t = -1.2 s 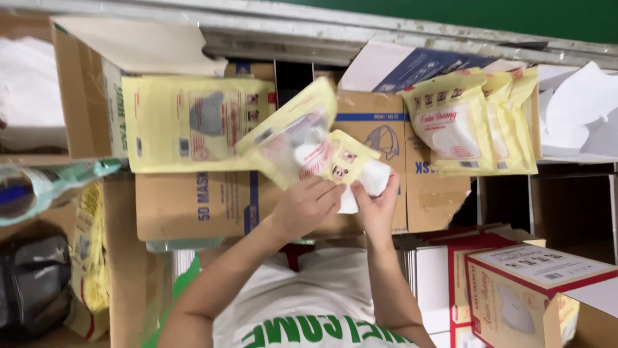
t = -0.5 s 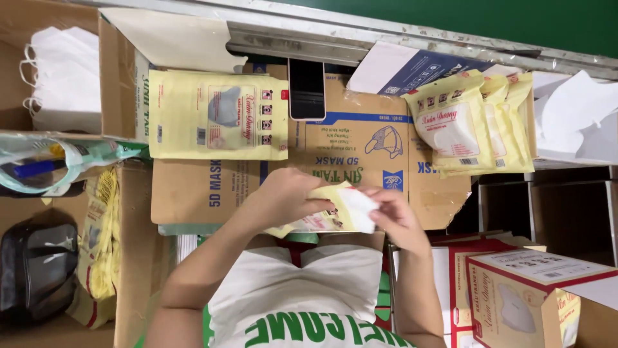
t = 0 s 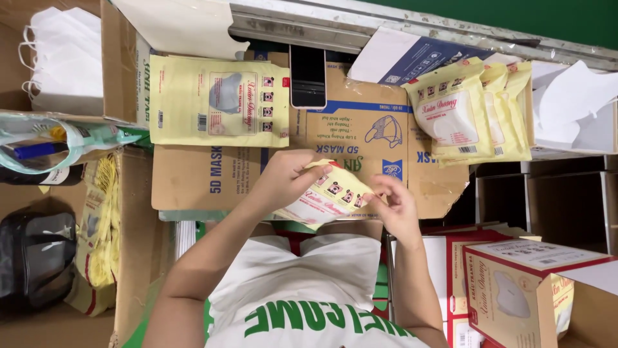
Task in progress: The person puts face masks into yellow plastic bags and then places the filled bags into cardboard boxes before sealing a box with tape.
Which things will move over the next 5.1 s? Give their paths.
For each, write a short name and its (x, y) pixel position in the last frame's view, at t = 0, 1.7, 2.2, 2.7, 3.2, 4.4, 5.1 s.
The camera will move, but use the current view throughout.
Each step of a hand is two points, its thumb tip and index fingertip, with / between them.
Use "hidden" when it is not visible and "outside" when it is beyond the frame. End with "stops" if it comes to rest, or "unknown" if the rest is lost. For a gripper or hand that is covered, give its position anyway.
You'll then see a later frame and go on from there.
yellow plastic mask bag: (326, 196) (436, 131) stops
stack of white face masks: hidden hidden (398, 154) (362, 160) (367, 144) (387, 146) (346, 156)
yellow plastic mask bag: (220, 102) (220, 102) (220, 102) (220, 102) (220, 102) (213, 123) (297, 133)
left hand: (327, 170)/(319, 173) (260, 77)/(240, 34) (361, 172)/(345, 103) (348, 185)/(345, 130) (330, 155)/(323, 141) (278, 118)/(273, 120) (319, 149)/(318, 138)
right hand: (367, 197)/(373, 178) (333, 190)/(339, 170) (397, 173)/(404, 154) (351, 181)/(396, 148) (372, 160)/(377, 147) (395, 162)/(398, 151) (359, 164)/(369, 149)

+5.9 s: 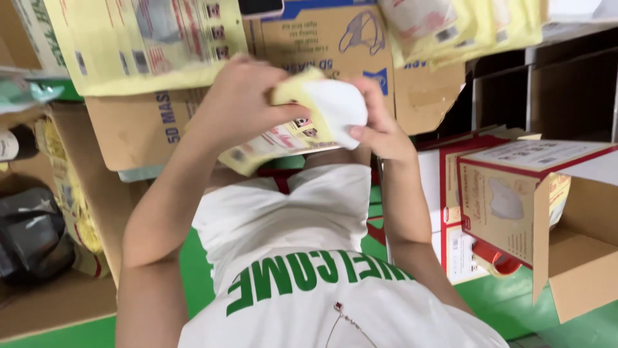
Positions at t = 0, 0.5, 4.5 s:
bunch of filled yellow bags: (468, 27) (468, 27) (557, 198)
red and white cardboard mask box: (521, 198) (521, 198) (509, 237)
left hand: (305, 119)/(285, 103) (295, 82)/(299, 85) (454, 250)/(456, 245)
right hand: (344, 132)/(344, 84) (347, 121)/(343, 104) (487, 240)/(512, 207)

